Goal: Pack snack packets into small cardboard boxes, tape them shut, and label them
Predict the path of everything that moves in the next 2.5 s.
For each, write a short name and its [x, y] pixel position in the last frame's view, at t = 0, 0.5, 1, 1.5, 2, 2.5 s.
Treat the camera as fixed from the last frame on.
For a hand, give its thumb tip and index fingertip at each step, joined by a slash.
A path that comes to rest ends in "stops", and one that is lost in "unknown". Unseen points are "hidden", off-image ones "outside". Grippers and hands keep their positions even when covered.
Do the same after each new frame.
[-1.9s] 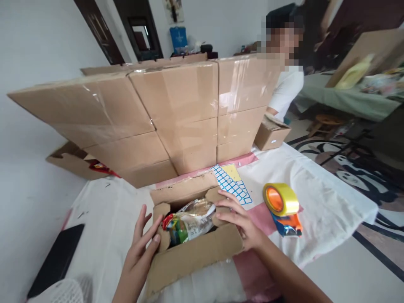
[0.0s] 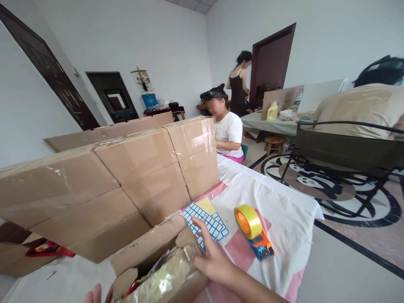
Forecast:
small cardboard box (first): [158, 265] [166, 268] [164, 270] [163, 273] [157, 285] [157, 285]
tape dispenser with yellow roll: [252, 231] [252, 231] [249, 226] [250, 235] [262, 284] [246, 219]
right hand: [193, 260]/[190, 221] [190, 248]/[183, 252] [241, 215]/[242, 206] [250, 232]/[244, 224] [282, 260]/[246, 245] [262, 207]/[247, 212]

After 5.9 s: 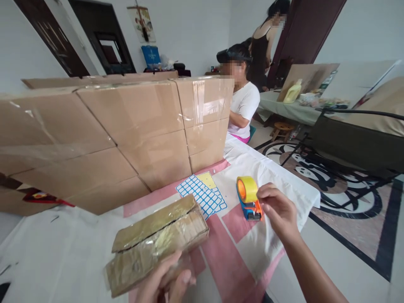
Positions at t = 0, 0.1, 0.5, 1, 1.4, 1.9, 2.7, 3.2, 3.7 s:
small cardboard box (first): [158, 244] [158, 244] [158, 244] [160, 241] [162, 241] [116, 256] [120, 247] [134, 240] [134, 237]
small blue-edged label (first): hidden hidden hidden hidden hidden hidden [202, 190] [188, 210] [179, 217]
strip of clear tape (first): hidden [187, 271] [183, 256] [176, 224] [137, 220] stops
right hand: [261, 201]/[259, 196] [240, 239]/[231, 219] [180, 251]/[180, 261] [176, 213]/[178, 215] [196, 180]/[195, 174] [206, 192]/[201, 188] [199, 189]/[201, 196] [186, 210]/[190, 211] [177, 218]/[184, 212]

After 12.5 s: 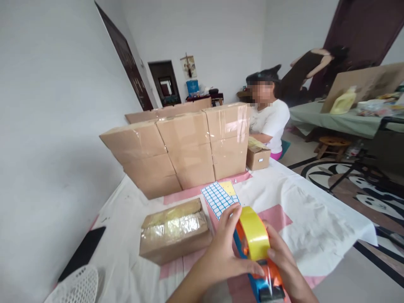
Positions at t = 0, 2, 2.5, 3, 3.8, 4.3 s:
small cardboard box (second): [175, 231] [175, 231] [175, 231] [175, 231] [167, 229] [164, 228]
tape dispenser with yellow roll: [258, 251] hidden [270, 219] [269, 214] stops
strip of clear tape (second): hidden hidden hidden [196, 250] [175, 217] [175, 217]

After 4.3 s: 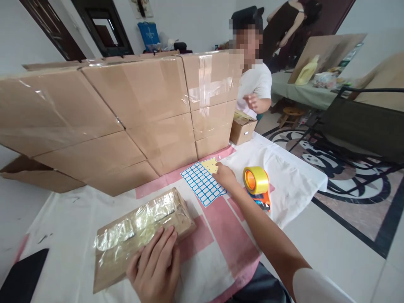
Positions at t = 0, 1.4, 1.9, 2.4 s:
small cardboard box (second): [143, 238] [150, 221] [152, 223] [156, 226]
partly used label sheet with yellow backing: [213, 168] [214, 171] [216, 167] [233, 173]
right hand: [214, 174]/[215, 167] [222, 186]/[227, 180] [227, 174]/[226, 175] [244, 179]/[242, 175]

